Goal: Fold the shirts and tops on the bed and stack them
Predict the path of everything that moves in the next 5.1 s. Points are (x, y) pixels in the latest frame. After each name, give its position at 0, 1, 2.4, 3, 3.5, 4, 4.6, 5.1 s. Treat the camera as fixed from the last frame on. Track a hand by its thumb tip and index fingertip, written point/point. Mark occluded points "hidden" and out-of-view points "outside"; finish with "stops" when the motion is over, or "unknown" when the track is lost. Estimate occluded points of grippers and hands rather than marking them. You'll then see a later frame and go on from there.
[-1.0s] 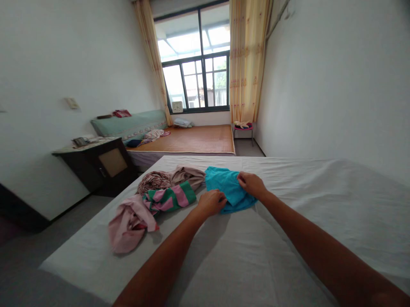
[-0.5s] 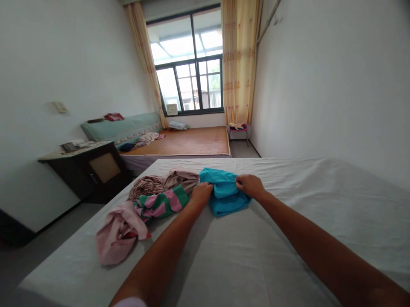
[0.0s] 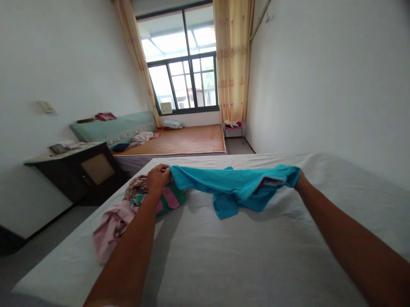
turquoise short-sleeved shirt: (236, 185) (238, 190) (242, 182) (241, 188) (239, 192) (236, 193) (250, 190) (247, 191)
green and pink striped top: (165, 199) (147, 196) (153, 192) stops
beige top: (176, 178) (172, 178) (168, 171) stops
left hand: (167, 168)/(168, 166) (162, 186)/(165, 178) (199, 176)/(203, 179) (213, 190)/(214, 193) (203, 180)/(202, 186) (200, 179)/(202, 183) unknown
right hand: (280, 165)/(279, 167) (273, 185)/(271, 182) (264, 181)/(263, 169) (274, 185)/(266, 179) (266, 189)/(262, 182) (259, 199)/(258, 196) (316, 181)/(316, 182) (264, 206)/(261, 198)

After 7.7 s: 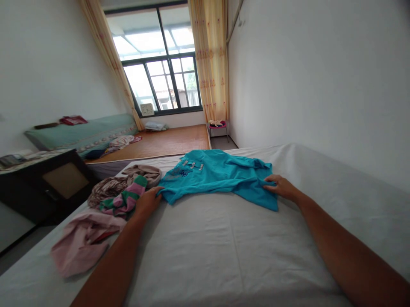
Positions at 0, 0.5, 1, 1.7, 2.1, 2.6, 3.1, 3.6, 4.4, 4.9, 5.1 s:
turquoise short-sleeved shirt: (218, 176) (218, 195) (220, 199) (226, 191) (225, 191) (228, 192) (218, 194) (215, 191) (219, 187) (214, 193) (218, 191)
right hand: (264, 185)/(264, 183) (291, 193)/(284, 193) (294, 191)/(292, 196) (274, 183)/(273, 185) (265, 174)/(265, 170) (270, 154)/(269, 155) (207, 156)/(213, 152) (207, 148)/(206, 148) (177, 164)/(173, 159) (213, 176)/(214, 179) (246, 176)/(246, 182)

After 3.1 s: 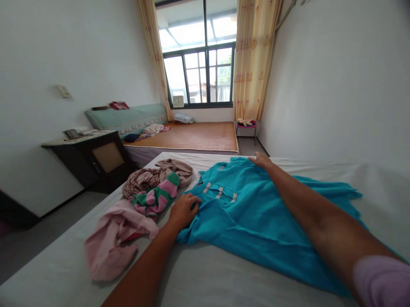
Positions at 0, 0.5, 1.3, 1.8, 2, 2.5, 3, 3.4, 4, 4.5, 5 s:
turquoise short-sleeved shirt: (263, 215) (258, 209) (267, 206) (265, 216) (271, 215) (279, 216) (274, 215) (271, 212) (272, 214) (272, 211) (268, 214)
left hand: (198, 205)/(202, 204) (197, 204)/(202, 203) (197, 204)/(200, 204) (200, 204)/(197, 198) (202, 217)/(200, 200) (202, 224)/(205, 205) (203, 224)/(207, 209) (202, 223)/(206, 209) (201, 224)/(206, 211) (200, 224)/(205, 211) (200, 220)/(205, 209)
right hand: (247, 160)/(253, 157) (247, 151)/(246, 150) (211, 163)/(207, 157) (265, 193)/(261, 194) (325, 208)/(315, 213) outside/(380, 260) (376, 234)/(379, 243) (374, 225)/(380, 230) (387, 236)/(385, 226) (372, 215)/(374, 214) (327, 181)/(338, 176)

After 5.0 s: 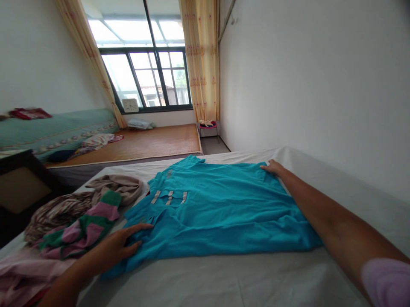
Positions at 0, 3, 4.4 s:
turquoise short-sleeved shirt: (218, 209) (227, 203) (221, 203)
left hand: (142, 241)/(151, 226) (135, 220)/(133, 221) (164, 218)/(165, 206)
right hand: (259, 168)/(266, 162) (303, 212)/(293, 204) (280, 209)/(275, 198)

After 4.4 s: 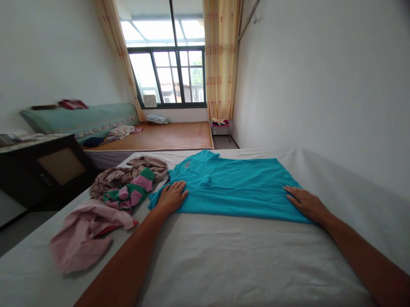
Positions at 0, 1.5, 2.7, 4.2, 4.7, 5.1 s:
turquoise short-sleeved shirt: (234, 187) (245, 190) (244, 189) (244, 188) (235, 187) (237, 187)
left hand: (187, 192)/(187, 184) (184, 189)/(181, 181) (183, 191)/(185, 183) (178, 191)/(181, 191) stops
right hand: (288, 198)/(284, 189) (207, 192)/(204, 189) (195, 175)/(193, 170) (203, 186)/(202, 180) (230, 193)/(225, 185) (268, 185)/(265, 179)

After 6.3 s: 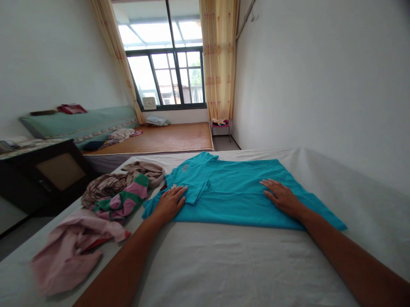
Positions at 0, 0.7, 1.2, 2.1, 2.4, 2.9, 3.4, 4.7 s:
turquoise short-sleeved shirt: (237, 192) (237, 192) (237, 192) (237, 192) (237, 192) (230, 196) (231, 199) (236, 199)
left hand: (184, 198)/(187, 188) (185, 198)/(189, 190) (194, 206)/(197, 194) (194, 207)/(197, 194) (194, 207)/(197, 194) (189, 198)/(191, 187) (176, 192)/(173, 172) (172, 186)/(176, 179)
right hand: (264, 194)/(259, 183) (264, 195)/(259, 184) (256, 200)/(250, 189) (223, 166)/(224, 162) (210, 158)/(216, 156) (201, 160)/(197, 157) (250, 165)/(244, 161) (286, 193)/(271, 186)

